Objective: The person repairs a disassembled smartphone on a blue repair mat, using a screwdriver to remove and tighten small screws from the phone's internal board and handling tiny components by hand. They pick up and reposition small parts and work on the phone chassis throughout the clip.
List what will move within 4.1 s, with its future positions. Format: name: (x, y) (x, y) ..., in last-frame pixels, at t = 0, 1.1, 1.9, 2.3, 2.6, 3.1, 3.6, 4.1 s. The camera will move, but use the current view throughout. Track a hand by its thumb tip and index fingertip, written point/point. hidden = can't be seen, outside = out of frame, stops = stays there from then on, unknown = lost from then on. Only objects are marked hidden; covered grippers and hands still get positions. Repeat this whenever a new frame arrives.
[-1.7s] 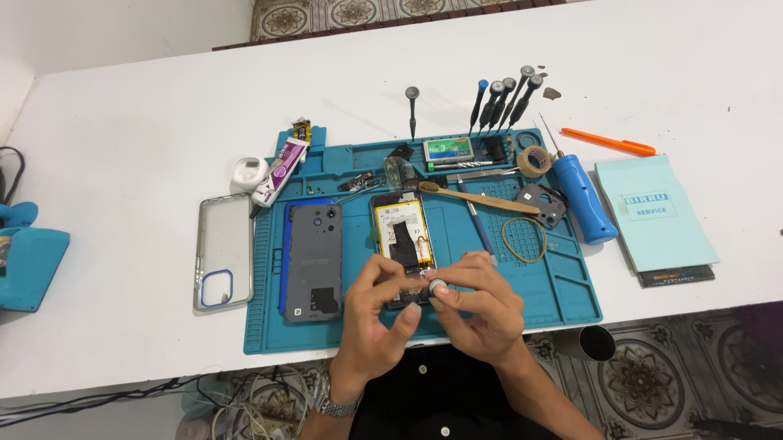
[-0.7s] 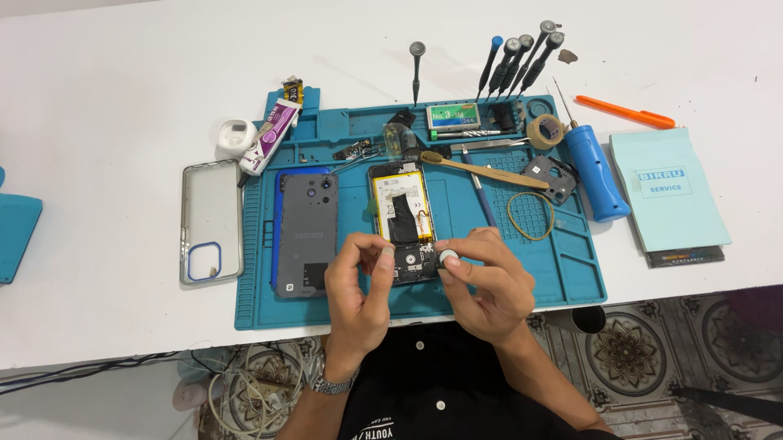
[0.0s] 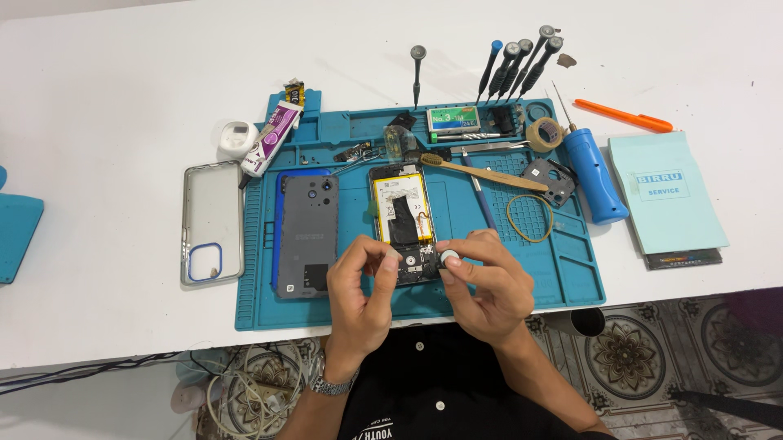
black precision screwdriver with silver cap: (438, 263) (434, 263) (433, 263) (433, 264) (434, 266) (437, 266) (456, 270) (452, 267)
left hand: (394, 255)/(396, 264) (434, 278)/(433, 253) (411, 260)/(416, 269) (392, 257)/(397, 286) (393, 263)/(415, 265) (384, 260)/(388, 297) (427, 280)/(415, 266) (416, 278)/(411, 272)
right hand: (439, 266)/(452, 260) (437, 267)/(447, 257) (434, 266)/(444, 257) (433, 270)/(443, 262) (432, 271)/(443, 263) (437, 270)/(453, 264) (464, 264)/(480, 258) (459, 261)/(476, 252)

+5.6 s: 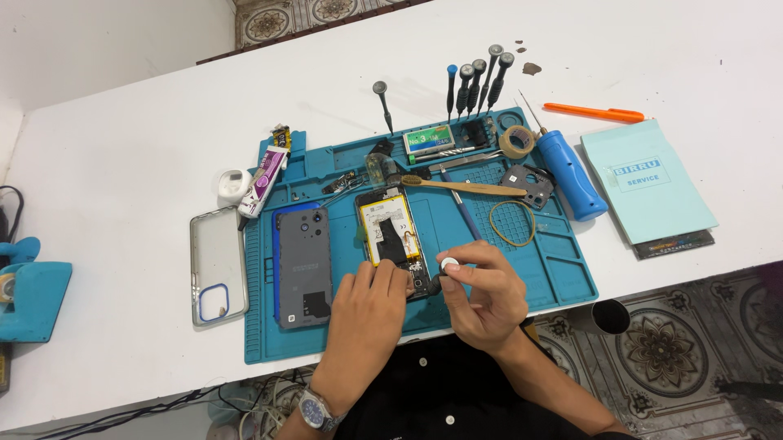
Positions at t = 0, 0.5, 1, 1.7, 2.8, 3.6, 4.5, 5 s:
black precision screwdriver with silver cap: (438, 280) (440, 281) (438, 279) (419, 282) (391, 286) (385, 288) (389, 288) (392, 288)
left hand: (408, 289)/(402, 287) (417, 318)/(417, 307) (431, 346)/(428, 320) (354, 296)/(363, 313) (387, 301)/(385, 274) (352, 301)/(353, 266) (370, 318)/(362, 293) (385, 316)/(371, 289)
right hand: (439, 273)/(453, 265) (445, 273)/(460, 263) (447, 271)/(457, 260) (422, 281)/(429, 279) (401, 295)/(400, 285) (386, 291)/(389, 284) (387, 293)/(395, 288) (388, 299)/(410, 283)

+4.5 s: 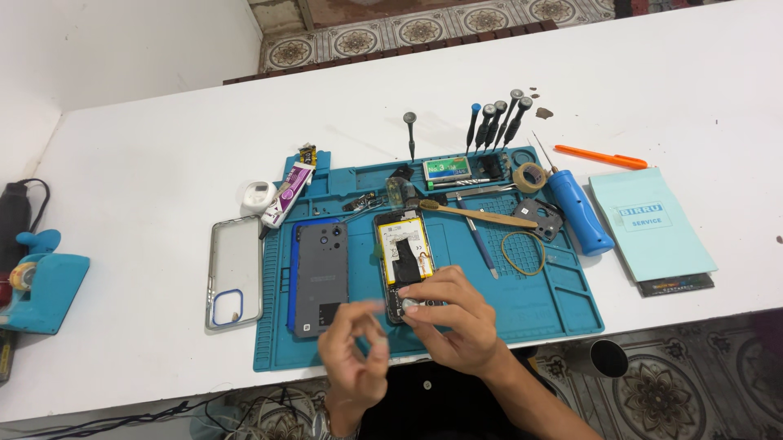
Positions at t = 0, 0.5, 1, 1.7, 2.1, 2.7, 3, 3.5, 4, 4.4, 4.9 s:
black precision screwdriver with silver cap: (407, 307) (410, 307) (412, 307) (432, 300) (434, 295) (430, 292) (430, 293) (431, 293) (429, 291) (429, 289) (423, 298)
left hand: (385, 337)/(377, 312) (398, 336)/(384, 309) (382, 332)/(365, 361) (384, 335)/(368, 367) (382, 336)/(368, 369) (384, 337)/(369, 369) (385, 337)/(371, 370) (385, 337)/(371, 370) (384, 337)/(370, 367) (385, 335)/(371, 368) (380, 328)/(400, 302)
right hand: (404, 312)/(414, 307) (404, 319)/(429, 303) (404, 319)/(429, 306) (424, 311)/(450, 299) (427, 303)/(446, 295) (423, 301)/(439, 297) (422, 301)/(440, 297) (422, 300)/(441, 298) (422, 301)/(440, 296) (421, 300)/(437, 295) (417, 305)/(432, 297)

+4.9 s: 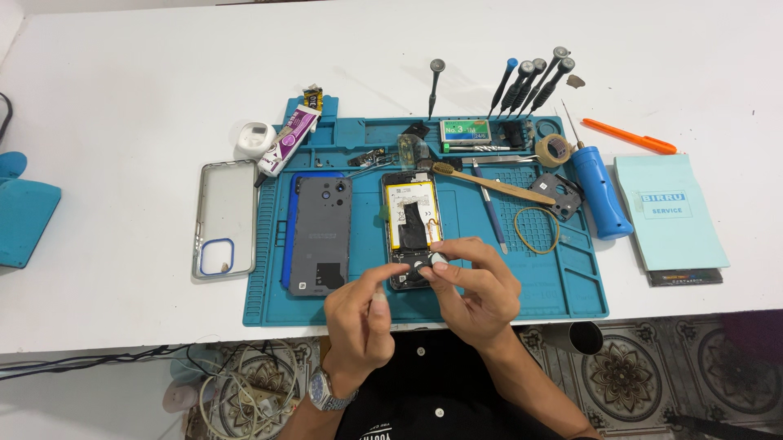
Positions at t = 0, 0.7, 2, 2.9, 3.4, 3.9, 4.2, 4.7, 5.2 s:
black precision screwdriver with silver cap: (429, 264) (429, 265) (429, 265) (416, 272) (412, 275) (426, 268) (422, 269) (447, 260) (473, 252)
left hand: (381, 290)/(401, 266) (389, 291)/(407, 268) (389, 291)/(405, 269) (371, 283)/(384, 294) (378, 291)/(375, 314) (378, 294)/(387, 304) (377, 296)/(387, 306) (415, 297)/(405, 287) (408, 291)/(399, 285)
right hand: (421, 270)/(439, 264) (423, 271)/(441, 266) (424, 270)/(441, 265) (409, 279)/(424, 273) (406, 283)/(425, 273) (423, 277)/(440, 268) (417, 278)/(431, 269) (455, 261)/(470, 252) (481, 247)/(494, 239)

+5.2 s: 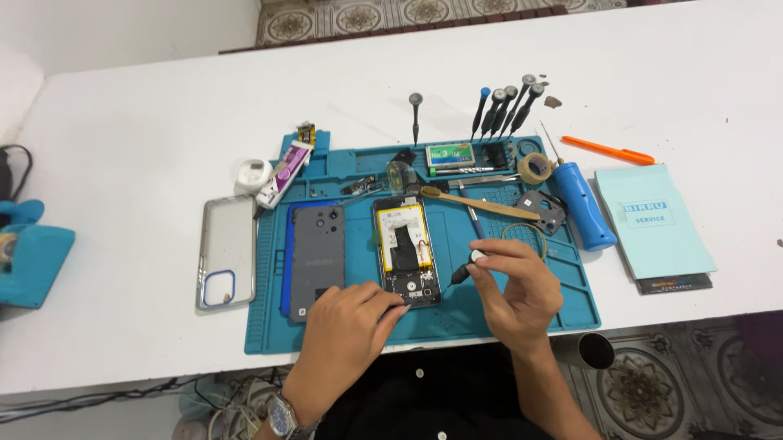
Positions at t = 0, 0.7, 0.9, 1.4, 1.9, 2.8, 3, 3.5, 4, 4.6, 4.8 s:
left hand: (403, 314)/(395, 308) (398, 308)/(388, 305) (397, 309)/(388, 305) (394, 306)/(388, 301) (383, 306)/(385, 302) (435, 318)/(432, 307) (435, 322)/(435, 307) (439, 340)/(435, 322) (446, 343)/(433, 323) (447, 342)/(428, 333) (445, 341)/(428, 332)

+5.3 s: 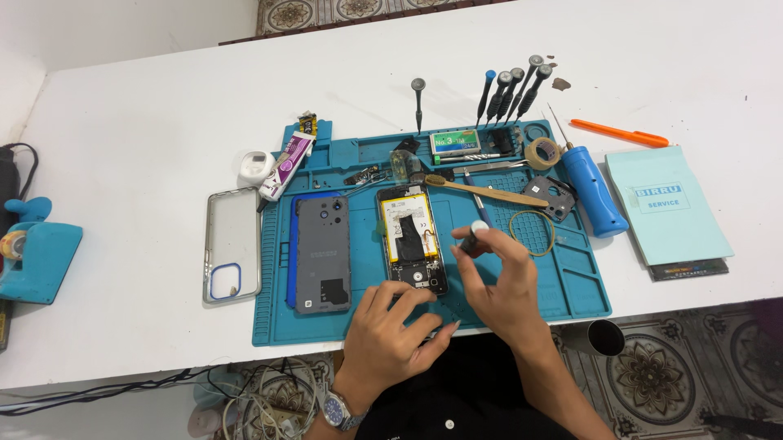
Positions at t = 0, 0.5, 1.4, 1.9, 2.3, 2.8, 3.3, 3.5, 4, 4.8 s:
black precision screwdriver with silver cap: (469, 244) (462, 248) (461, 246) (461, 241) (471, 247) (462, 239) (480, 238) (467, 228) (473, 236) (473, 233)
left hand: (452, 328)/(432, 323) (452, 327)/(429, 326) (441, 309)/(418, 315) (437, 305)/(422, 311) (429, 303)/(423, 304) (431, 326)/(420, 306) (407, 325)/(410, 303) (405, 323)/(409, 302) (412, 287)/(397, 277) (375, 276)/(376, 283)
right hand: (455, 248)/(481, 229) (451, 251)/(477, 236) (448, 253)/(470, 233) (452, 249)/(471, 227) (457, 250)/(487, 236) (456, 245)/(477, 222) (471, 242)/(505, 226) (459, 245)/(481, 212) (461, 246)/(495, 219) (465, 245)/(489, 219)

